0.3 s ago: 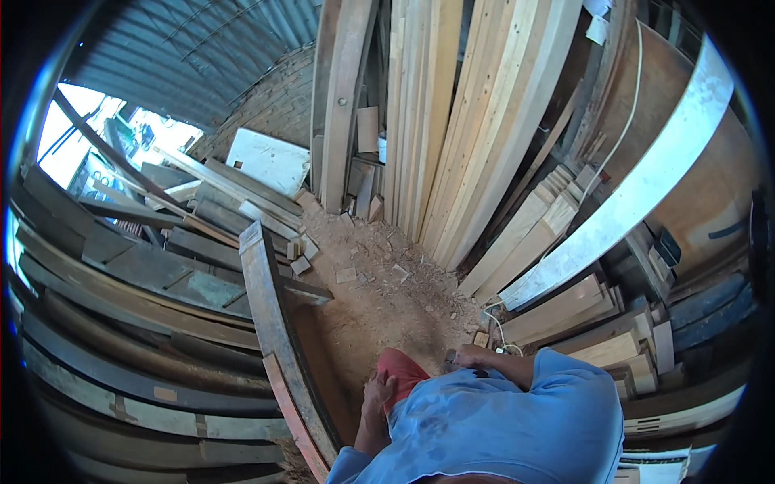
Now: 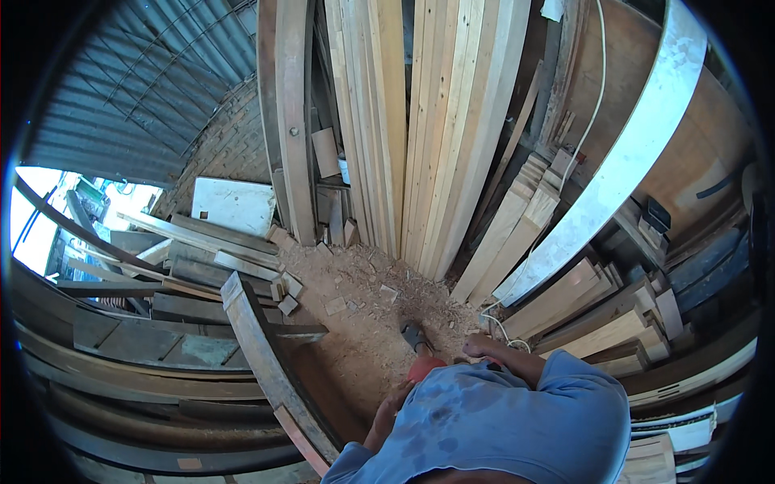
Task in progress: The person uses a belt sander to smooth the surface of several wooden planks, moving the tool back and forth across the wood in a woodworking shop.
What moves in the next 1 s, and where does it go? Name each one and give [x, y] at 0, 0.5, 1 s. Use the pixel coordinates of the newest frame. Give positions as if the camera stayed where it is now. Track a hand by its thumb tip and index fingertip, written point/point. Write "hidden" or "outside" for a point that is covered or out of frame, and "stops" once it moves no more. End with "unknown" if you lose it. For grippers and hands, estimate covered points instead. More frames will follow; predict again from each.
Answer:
left hand: [413, 384]/[410, 386] [395, 258]/[386, 246] [502, 118]/[474, 74]
right hand: [464, 351]/[467, 353] [481, 263]/[478, 267] [510, 140]/[509, 140]

